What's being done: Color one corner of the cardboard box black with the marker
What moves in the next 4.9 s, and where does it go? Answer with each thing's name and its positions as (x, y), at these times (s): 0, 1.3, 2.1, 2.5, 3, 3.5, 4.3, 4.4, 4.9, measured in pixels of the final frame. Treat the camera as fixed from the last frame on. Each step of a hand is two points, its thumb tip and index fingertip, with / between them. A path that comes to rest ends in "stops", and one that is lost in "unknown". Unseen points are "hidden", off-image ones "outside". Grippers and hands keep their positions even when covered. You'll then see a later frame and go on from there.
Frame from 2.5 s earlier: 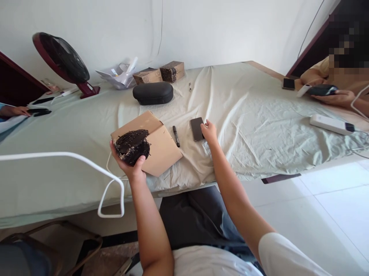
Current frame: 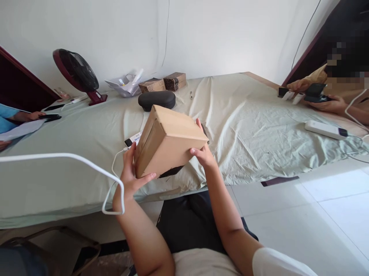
cardboard box with a black corner: (169, 142) (162, 155) (163, 157) (170, 160) (171, 158) (173, 141) (172, 153) (173, 152) (171, 149)
left hand: (156, 173)/(134, 143) (122, 163)/(130, 146) (124, 171)/(124, 146) (153, 190)/(125, 143) (147, 159)/(135, 142) (155, 170)/(135, 141) (163, 173)/(159, 145) (167, 175)/(155, 144) (139, 157)/(137, 139)
right hand: (189, 151)/(193, 120) (203, 156)/(185, 135) (200, 151)/(196, 122) (203, 132)/(188, 131) (203, 143)/(201, 119) (206, 144)/(201, 123) (202, 148)/(195, 126) (201, 147)/(195, 126) (210, 142)/(198, 122)

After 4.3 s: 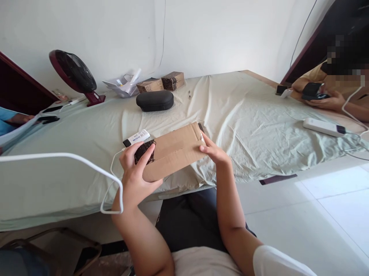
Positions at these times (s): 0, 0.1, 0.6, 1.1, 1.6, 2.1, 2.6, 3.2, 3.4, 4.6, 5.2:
cardboard box with a black corner: (170, 152) (170, 152) (168, 148) (162, 133) (168, 150) (147, 151) (146, 148) (152, 146) stops
black marker: hidden hidden hidden hidden hidden hidden hidden (193, 133) (191, 116) (189, 138) (193, 138)
left hand: (161, 173)/(156, 145) (165, 175)/(152, 143) (136, 157)/(134, 139) (147, 152)/(132, 136) (163, 171)/(136, 137) (149, 162)/(119, 140) (148, 164)/(116, 142) (154, 163)/(128, 140) (155, 164)/(132, 139) (166, 162)/(149, 137) (165, 163)/(149, 137)
right hand: (199, 146)/(193, 125) (198, 146)/(193, 124) (207, 141)/(196, 121) (195, 140)/(193, 131) (189, 152)/(182, 137) (175, 140)/(178, 137) (181, 134)/(182, 137) (188, 126)/(185, 125) (181, 120)/(187, 114) (165, 138)/(168, 138) (168, 138)/(172, 139)

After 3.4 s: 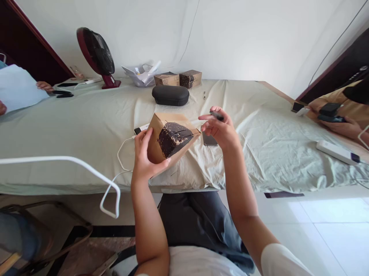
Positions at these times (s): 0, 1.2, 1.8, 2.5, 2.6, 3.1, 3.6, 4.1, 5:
cardboard box with a black corner: (171, 140) (170, 140) (171, 140) (164, 140) stops
black marker: (216, 116) (213, 137) (217, 137) (214, 135) (205, 138) (195, 139) (195, 132) (195, 126) (191, 131)
left hand: (169, 157)/(153, 128) (179, 157)/(169, 129) (178, 158)/(169, 129) (167, 156)/(150, 128) (163, 154)/(143, 127) (165, 153)/(144, 127) (165, 155)/(144, 127) (164, 154)/(144, 127) (161, 155)/(137, 128)
right hand: (207, 118)/(211, 113) (189, 133)/(192, 133) (192, 133)/(195, 135) (207, 127)/(205, 123) (208, 129)/(203, 126) (198, 142)/(194, 139) (187, 135)/(188, 132) (194, 128)/(193, 128) (196, 135)/(194, 122)

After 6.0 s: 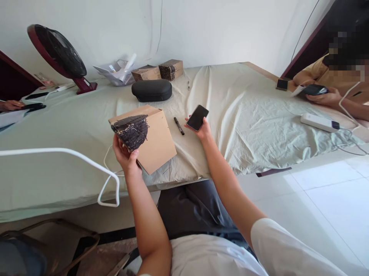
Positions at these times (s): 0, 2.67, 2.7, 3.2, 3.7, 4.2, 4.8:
cardboard box with a black corner: (145, 138) (162, 128) (163, 128) (172, 131) (168, 131) (163, 129) (166, 133)
black smartphone: (198, 117) (210, 132) (210, 132) hidden hidden hidden hidden
left hand: (139, 150)/(115, 134) (153, 155)/(145, 137) (153, 155)/(145, 137) (152, 162)/(142, 142) (150, 160)/(139, 144) (154, 163)/(148, 154) (128, 164)/(119, 133)
right hand: (203, 115)/(193, 116) (190, 141)/(183, 129) (190, 144)/(182, 130) (197, 150)/(194, 137) (195, 150)/(190, 122) (208, 150)/(215, 99) (197, 157)/(208, 101)

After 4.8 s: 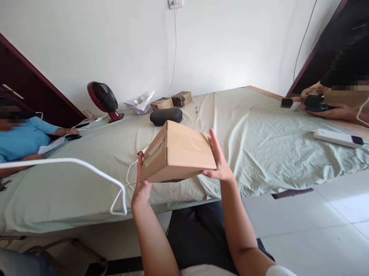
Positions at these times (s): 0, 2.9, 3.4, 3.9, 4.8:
cardboard box with a black corner: (177, 153) (183, 160) (187, 157) stops
left hand: (146, 180)/(140, 154) (138, 163)/(139, 181) unknown
right hand: (202, 174)/(209, 128) (213, 150)/(211, 130) (218, 148)/(215, 129) (218, 147)/(215, 130) (219, 147)/(216, 133)

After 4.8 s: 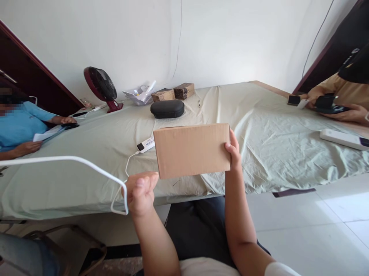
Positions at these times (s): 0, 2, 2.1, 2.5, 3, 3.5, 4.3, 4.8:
cardboard box with a black corner: (193, 150) (196, 147) (198, 146) (196, 148) (198, 148) (196, 152) (184, 161) (186, 166)
right hand: (225, 143)/(222, 127) (225, 142)/(221, 127) (227, 141)/(223, 127) (225, 141)/(220, 128) (229, 143)/(223, 129) (235, 152)/(231, 125) (223, 172)/(211, 134) (223, 169)/(210, 135)

